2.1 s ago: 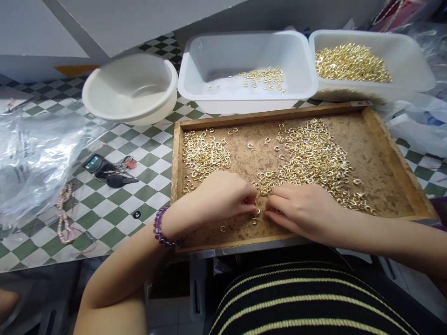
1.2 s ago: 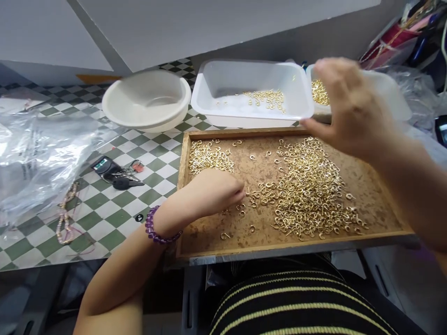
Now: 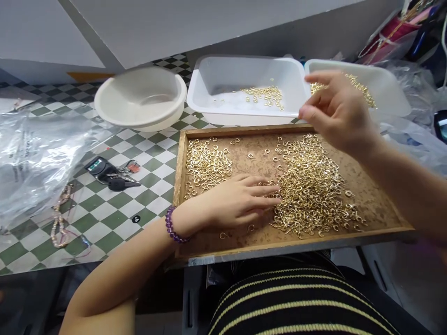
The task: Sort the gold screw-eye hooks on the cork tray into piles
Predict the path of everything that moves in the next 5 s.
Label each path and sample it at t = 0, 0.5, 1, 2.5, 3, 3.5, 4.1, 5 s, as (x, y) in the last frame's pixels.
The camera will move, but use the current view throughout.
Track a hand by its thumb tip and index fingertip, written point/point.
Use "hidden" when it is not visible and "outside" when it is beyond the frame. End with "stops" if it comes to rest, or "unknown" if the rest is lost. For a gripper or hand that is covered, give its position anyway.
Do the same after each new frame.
single gold screw-eye hook: (223, 235) (223, 235) (223, 235) (223, 235) (223, 235) (202, 234) hidden hidden
small cluster of gold screw-eye hooks: (265, 192) (256, 193) (246, 194) (242, 178) (219, 172) hidden hidden hidden
left hand: (263, 210)/(280, 201) (264, 218)/(271, 210) (197, 111)/(210, 123) (193, 118)/(202, 127) (196, 120)/(203, 129) (189, 118)/(199, 121) (185, 120)/(193, 118) (187, 121)/(195, 120)
right hand: (295, 113)/(299, 83) (292, 171)/(286, 170) (259, 261)/(247, 257) (254, 191)/(253, 196) (238, 187)/(232, 187) (208, 238)/(197, 231) (261, 132)/(263, 140) (224, 150)/(218, 153)

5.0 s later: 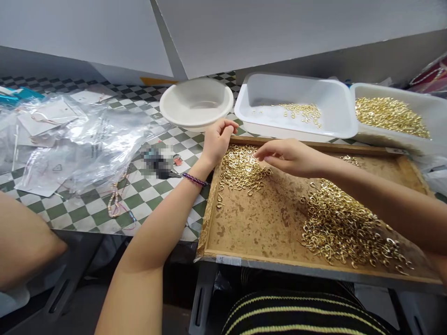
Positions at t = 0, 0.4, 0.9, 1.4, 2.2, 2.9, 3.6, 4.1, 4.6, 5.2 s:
large pile of gold screw-eye hooks: (342, 216) (342, 216) (342, 216) (342, 216) (342, 216) (342, 216) (347, 209) (347, 210) (354, 214) (356, 207)
left hand: (229, 128)/(238, 128) (230, 129)/(238, 129) (229, 129)/(238, 129) (230, 129)/(238, 130) (231, 130)/(238, 130) (232, 131)/(238, 132) (234, 134)/(239, 136) (236, 136)/(238, 137) stops
right hand: (264, 159)/(254, 161) (298, 152)/(292, 156) (294, 153)/(274, 148) (296, 174)/(281, 172) (300, 198)/(299, 191) (273, 171)/(259, 151) (334, 226)/(333, 188) (354, 227)/(358, 189) (331, 208)/(323, 203) (306, 232)/(292, 191)

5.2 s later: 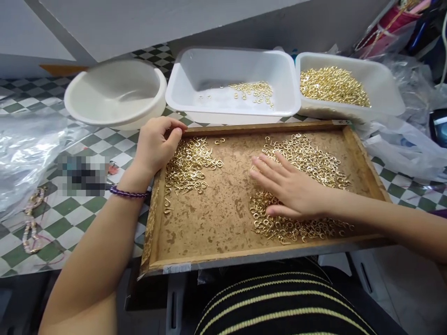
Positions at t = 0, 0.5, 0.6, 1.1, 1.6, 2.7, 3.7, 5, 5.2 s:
right hand: (262, 218)/(244, 180) (255, 228)/(236, 184) (256, 226)/(238, 179) (260, 199)/(258, 195) (247, 200)/(245, 191) (260, 131)/(254, 105) (256, 173)/(254, 172) (262, 180)/(263, 180) (260, 144)/(262, 143)

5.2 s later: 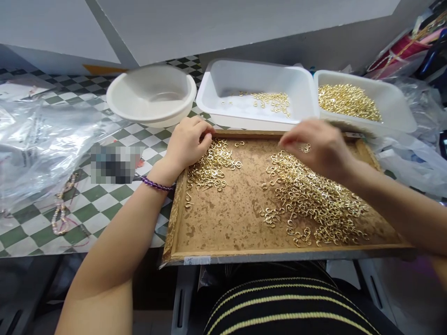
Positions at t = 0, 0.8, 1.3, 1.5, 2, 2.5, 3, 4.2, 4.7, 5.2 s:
right hand: (282, 149)/(281, 149) (294, 184)/(293, 186) (296, 185)/(292, 184) (299, 186)/(297, 185) (300, 184)/(301, 186) (300, 134)/(298, 125) (269, 208)/(271, 209) (269, 212)/(270, 208) (286, 166)/(289, 159) (275, 189)/(274, 189)

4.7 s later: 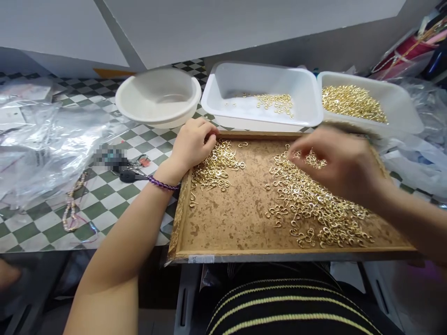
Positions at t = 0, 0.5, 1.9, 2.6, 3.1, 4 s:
right hand: (290, 167)/(293, 160) (278, 189)/(277, 190) (270, 197)/(261, 197) (294, 184)/(299, 181) (302, 230)/(309, 233) (307, 184)/(306, 170)

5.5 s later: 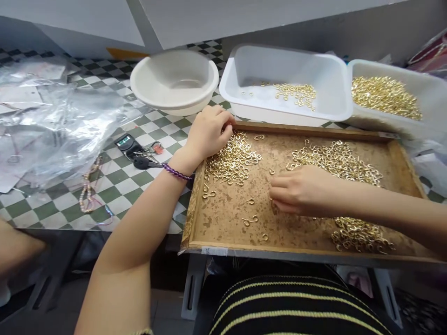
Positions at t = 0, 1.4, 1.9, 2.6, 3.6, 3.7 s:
right hand: (272, 189)/(281, 191) (312, 202)/(313, 204) (343, 129)/(338, 122) (321, 199)/(321, 202) (314, 193)/(312, 196) (317, 180)/(315, 182)

